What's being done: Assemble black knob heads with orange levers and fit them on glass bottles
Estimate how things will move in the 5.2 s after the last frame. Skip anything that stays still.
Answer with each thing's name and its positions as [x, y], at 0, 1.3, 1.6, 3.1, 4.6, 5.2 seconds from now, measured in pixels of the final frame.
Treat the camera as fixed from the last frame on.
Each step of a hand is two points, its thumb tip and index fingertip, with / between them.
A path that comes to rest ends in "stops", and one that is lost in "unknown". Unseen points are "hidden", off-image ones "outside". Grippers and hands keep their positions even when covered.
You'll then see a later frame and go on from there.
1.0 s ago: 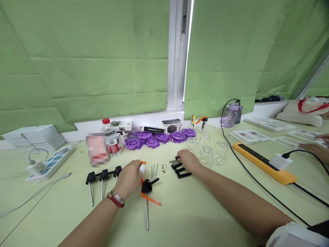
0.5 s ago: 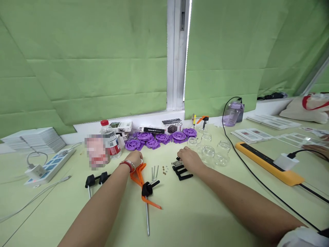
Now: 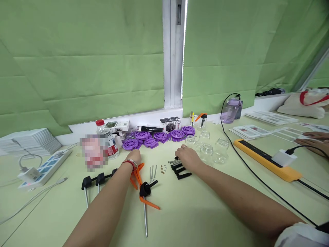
black knob head with metal tube: [145, 193] [145, 193] [145, 193] [152, 193] [155, 151] [149, 164]
orange lever: [149, 203] [149, 203] [149, 203] [144, 198] [124, 171] [132, 181]
left hand: [142, 160]/[140, 157] [166, 161]/[165, 160] [161, 157]/[163, 156] [147, 202]/[153, 193] [122, 175]/[124, 176] [128, 176]/[128, 173]
right hand: [183, 156]/[180, 160] [178, 160]/[177, 160] [180, 164]/[178, 164] unknown

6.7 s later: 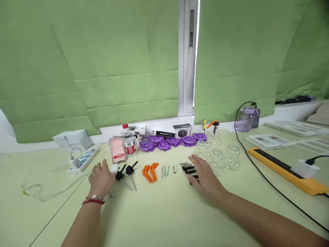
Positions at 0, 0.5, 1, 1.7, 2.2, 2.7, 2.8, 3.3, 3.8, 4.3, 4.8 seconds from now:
black knob head with metal tube: [107, 174] [101, 181] stops
black knob head with metal tube: [130, 172] [130, 172] [130, 172] [130, 172] [128, 167] [145, 175] [150, 178] [159, 185] [158, 188] [160, 188] [160, 186]
left hand: [112, 171]/[105, 163] [107, 225]/[102, 204] [115, 220]/[107, 202] [130, 173]/[132, 162] [135, 167]/[136, 169] [147, 167]/[146, 164] [151, 171]/[150, 168] [164, 190]/[164, 186] [161, 193]/[163, 177] [157, 202]/[165, 180] [163, 189]/[165, 179]
right hand: [190, 173]/[189, 158] [217, 207]/[216, 184] [216, 207]/[215, 184] [208, 191]/[204, 187] [177, 173]/[176, 176] [177, 178]/[177, 181] [176, 177]/[177, 181] [180, 174]/[183, 178] [180, 177]/[182, 180] [182, 173]/[185, 175] [182, 172]/[185, 175]

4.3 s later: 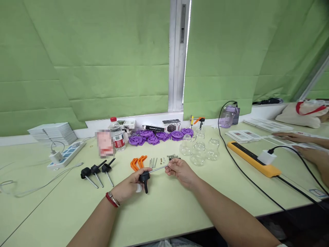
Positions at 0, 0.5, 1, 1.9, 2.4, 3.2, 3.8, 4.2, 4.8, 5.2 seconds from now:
left hand: [143, 190]/[152, 171] [149, 178]/[152, 170] stops
right hand: [168, 163]/[170, 165] [168, 163]/[170, 166] [168, 170]/[170, 173] [167, 167]/[170, 174] [166, 167]/[170, 174] [168, 170]/[169, 172] [168, 166]/[170, 174] [168, 169]/[169, 172] [169, 167]/[169, 172] [167, 171]/[169, 173]

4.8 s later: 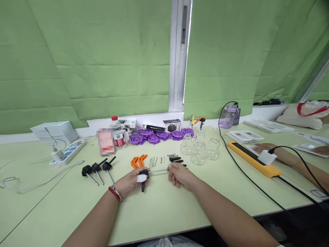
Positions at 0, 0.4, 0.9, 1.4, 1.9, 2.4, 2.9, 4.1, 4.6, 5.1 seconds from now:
black knob head with metal tube: [144, 174] [145, 174] [145, 174] [145, 174] [145, 174] [145, 175] [145, 176] [118, 169] stops
left hand: [148, 178]/[151, 172] [147, 178]/[150, 172] [147, 177]/[151, 172] [148, 178]/[151, 172] [148, 178]/[151, 172] [147, 178]/[151, 172] [148, 179]/[151, 174] [106, 163]/[105, 159] [109, 168]/[107, 160] [106, 168]/[101, 162]
right hand: [169, 166]/[169, 171] [167, 170]/[168, 172] [167, 169]/[168, 171] [167, 168]/[169, 173] [167, 167]/[168, 172] [167, 167]/[169, 174] [167, 169]/[169, 174] [165, 171]/[163, 171] [164, 165]/[162, 168] [161, 171]/[161, 173]

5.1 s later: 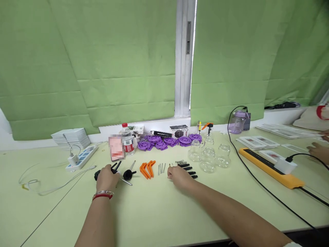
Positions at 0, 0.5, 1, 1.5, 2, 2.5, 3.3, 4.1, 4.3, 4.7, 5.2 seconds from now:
black knob head with metal tube: [114, 172] [150, 170] [159, 179] [155, 180] stops
left hand: [117, 173]/[112, 167] [153, 169]/[148, 168] [163, 184]/[159, 177] [161, 179]/[156, 186] [161, 180]/[153, 185] stops
right hand: [171, 178]/[170, 180] [168, 182]/[168, 185] [175, 172]/[179, 176] [177, 178]/[180, 180] [178, 177]/[179, 178] [177, 176]/[178, 177] [176, 176]/[178, 178] [176, 174]/[179, 182] [176, 173]/[179, 182] [176, 172]/[179, 181] [177, 170]/[178, 179]

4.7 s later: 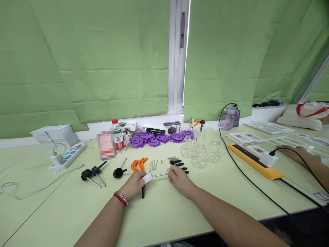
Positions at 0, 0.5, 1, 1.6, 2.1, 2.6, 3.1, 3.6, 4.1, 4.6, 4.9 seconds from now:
black knob head with metal tube: [143, 178] [144, 178] [143, 179] [143, 178] [143, 178] [143, 178] [143, 178] [143, 178] [145, 179] [100, 166] [107, 170]
left hand: [152, 176]/[144, 183] [152, 176]/[144, 183] [152, 176]/[143, 183] [151, 176]/[144, 183] [151, 176]/[144, 184] [151, 176]/[144, 183] [152, 175]/[145, 183] [152, 176]/[144, 183] [154, 184]/[151, 181] [103, 162]/[100, 167] [111, 167]/[108, 171]

